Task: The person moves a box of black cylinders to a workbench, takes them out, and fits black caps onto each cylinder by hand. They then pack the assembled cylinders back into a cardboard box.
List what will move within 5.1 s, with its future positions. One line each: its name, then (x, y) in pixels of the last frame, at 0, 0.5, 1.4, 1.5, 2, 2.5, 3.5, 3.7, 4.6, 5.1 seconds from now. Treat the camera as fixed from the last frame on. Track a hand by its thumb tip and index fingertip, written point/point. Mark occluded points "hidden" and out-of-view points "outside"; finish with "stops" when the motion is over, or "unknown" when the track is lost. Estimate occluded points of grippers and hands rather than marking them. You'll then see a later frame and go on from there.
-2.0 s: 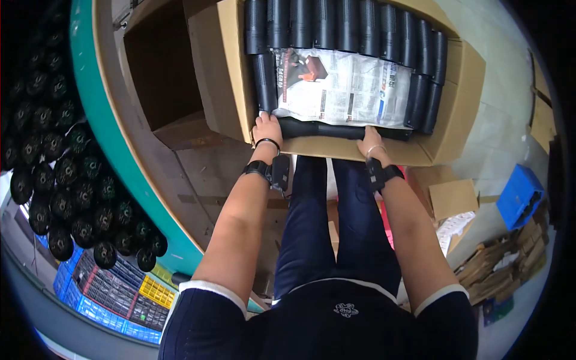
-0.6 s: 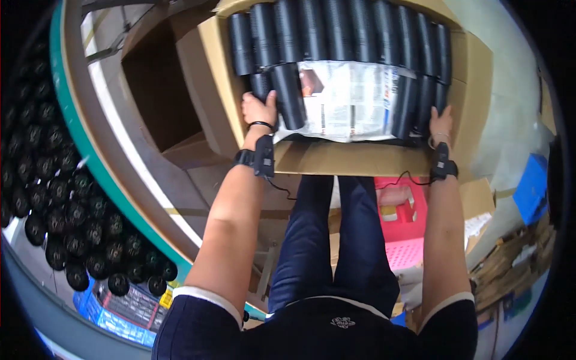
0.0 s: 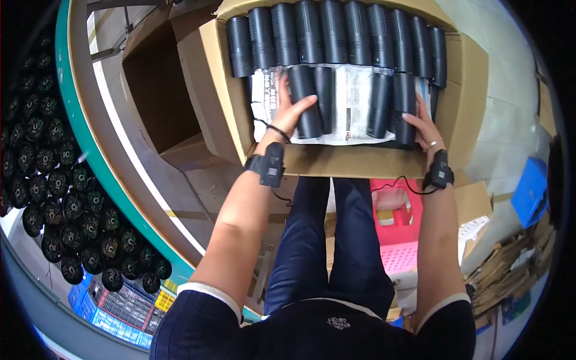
bunch of black cylinders: (351, 103) (359, 104) (292, 296) (266, 307) (184, 300) (187, 287) stops
left hand: (316, 98)/(288, 75) (345, 100)/(342, 94) (279, 344)/(262, 300) (258, 347)/(245, 311) (185, 324)/(182, 312) (185, 313)/(186, 295) (224, 334)/(209, 332) (226, 329)/(211, 329) (225, 329)/(212, 325) (222, 328)/(217, 324)
right hand: (405, 115)/(412, 93) (374, 115)/(381, 89) (322, 324)/(293, 276) (287, 335)/(256, 294) (176, 307)/(170, 286) (168, 292)/(163, 268) (164, 287)/(163, 260) (163, 279)/(161, 254) (210, 328)/(211, 325) (215, 328)/(216, 326)

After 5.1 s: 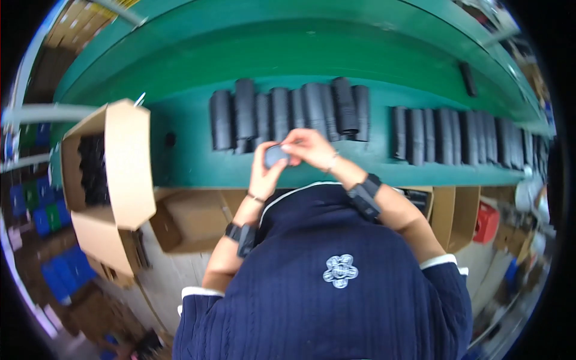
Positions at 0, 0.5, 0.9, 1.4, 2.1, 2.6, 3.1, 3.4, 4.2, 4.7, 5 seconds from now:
black cylinder: (275, 157) (319, 152) (480, 109) (434, 46) (411, 35) stops
black cylinder: (361, 112) (361, 112) (361, 112) (361, 112) (368, 110) (377, 114) (366, 110) (350, 109) (365, 60) (352, 63) (336, 68)
left hand: (286, 160)/(277, 144) (252, 130)/(271, 123) (332, 110)/(330, 103) (345, 105)/(332, 84) (350, 104)/(355, 91) (379, 130)/(378, 104) (359, 102)/(362, 87) (355, 129)/(353, 97) (319, 95)/(297, 81) (335, 97)/(312, 74) (329, 82)/(319, 54)
right hand: (284, 148)/(285, 148) (311, 177)/(300, 137) (399, 131)/(402, 113) (370, 66)/(385, 57) (366, 118)/(384, 96) (373, 127)/(384, 109) (362, 129)/(376, 102) (370, 109)/(358, 94) (365, 80)/(376, 61) (364, 78)/(370, 56) (353, 95)/(361, 64)

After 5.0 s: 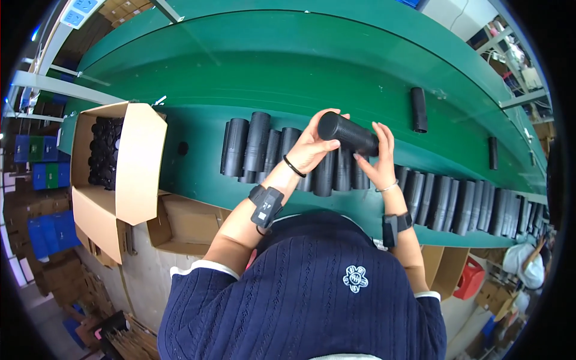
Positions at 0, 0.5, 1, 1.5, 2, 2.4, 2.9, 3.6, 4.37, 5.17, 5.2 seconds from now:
black cylinder: (349, 134) (342, 144) (387, 102) (378, 113) stops
black cylinder: (324, 173) (324, 173) (331, 173) (331, 194) (325, 201) (373, 177) (349, 88) (343, 104) stops
black cylinder: (342, 170) (342, 170) (342, 170) (342, 170) (342, 170) (343, 165) (335, 166) (340, 176) (332, 198) (328, 200) (327, 200)
left hand: (340, 143)/(338, 111) (313, 116)/(334, 111) (335, 167)/(334, 146) (337, 206)/(338, 180) (306, 173)/(328, 161) (338, 142)/(338, 138) (334, 183)/(338, 158) (348, 191)/(343, 163) (334, 210)/(337, 179) stops
right hand: (361, 154)/(375, 127) (356, 170)/(367, 141) (388, 122)/(397, 112) (344, 187)/(339, 181) (331, 218)/(336, 183) (370, 197)/(387, 173) (348, 102)/(361, 88) (355, 174)/(350, 165) (333, 209)/(340, 179) stops

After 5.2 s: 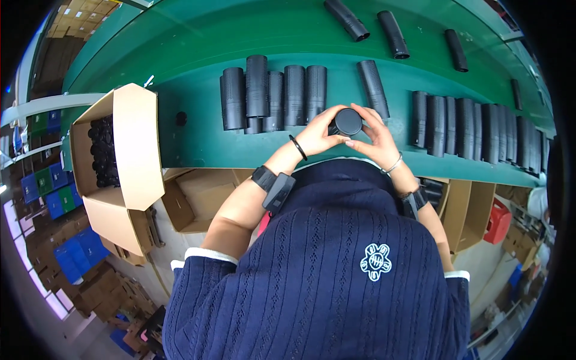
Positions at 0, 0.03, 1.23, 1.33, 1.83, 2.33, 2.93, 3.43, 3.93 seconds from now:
black cylinder: (347, 123) (346, 124) (344, 124) (344, 127) (344, 127) (346, 127) (351, 131) (342, 141) (345, 134)
left hand: (351, 142)/(351, 109) (351, 142)/(350, 109) (348, 141)/(345, 109) (348, 143)/(345, 110) (346, 146)/(346, 113) (351, 144)/(346, 111) (352, 144)/(352, 117) (351, 155)/(347, 130) (354, 151)/(347, 123)
right hand: (351, 140)/(353, 109) (351, 140)/(353, 109) (343, 140)/(352, 108) (342, 144)/(349, 111) (344, 146)/(350, 110) (344, 143)/(349, 111) (353, 143)/(355, 115) (354, 148)/(350, 129) (362, 140)/(355, 113)

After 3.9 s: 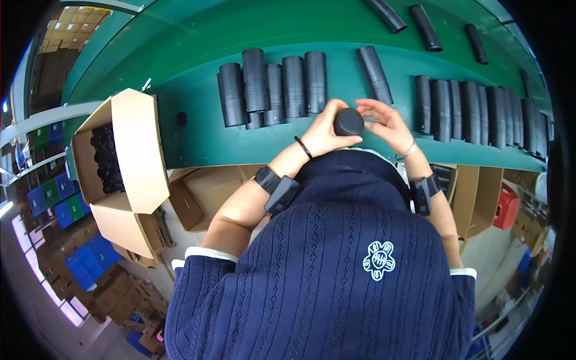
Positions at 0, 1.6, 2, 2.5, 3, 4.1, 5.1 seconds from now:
left hand: (359, 141)/(350, 113) (359, 118)/(353, 102) (350, 111)/(350, 94) (362, 122)/(350, 100) (353, 121)/(350, 97) (350, 121)/(351, 103) (353, 124)/(352, 103)
right hand: (366, 129)/(358, 102) (347, 125)/(355, 96) (352, 125)/(357, 93) (346, 125)/(353, 97) stops

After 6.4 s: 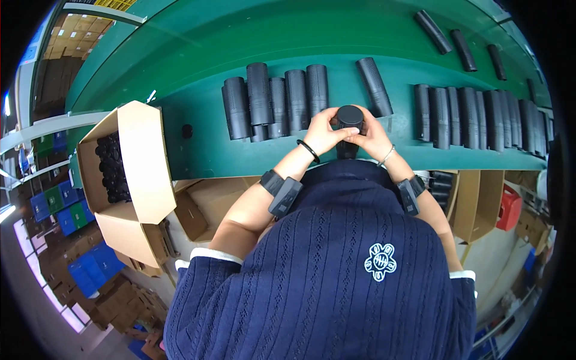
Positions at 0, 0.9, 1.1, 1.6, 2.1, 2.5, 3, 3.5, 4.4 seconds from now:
left hand: (355, 133)/(351, 113) (360, 150)/(357, 112) (355, 150)/(352, 116) (359, 149)/(354, 118) (362, 156)/(361, 118) (365, 150)/(361, 115) (360, 153)/(356, 123) (368, 146)/(359, 119) (353, 145)/(353, 111)
right hand: (345, 137)/(348, 110) (361, 147)/(362, 110) (354, 149)/(357, 116) (354, 148)/(358, 116) (368, 140)/(361, 123) (366, 136)/(362, 118) (365, 150)/(362, 121) (368, 136)/(362, 117) (355, 149)/(359, 110)

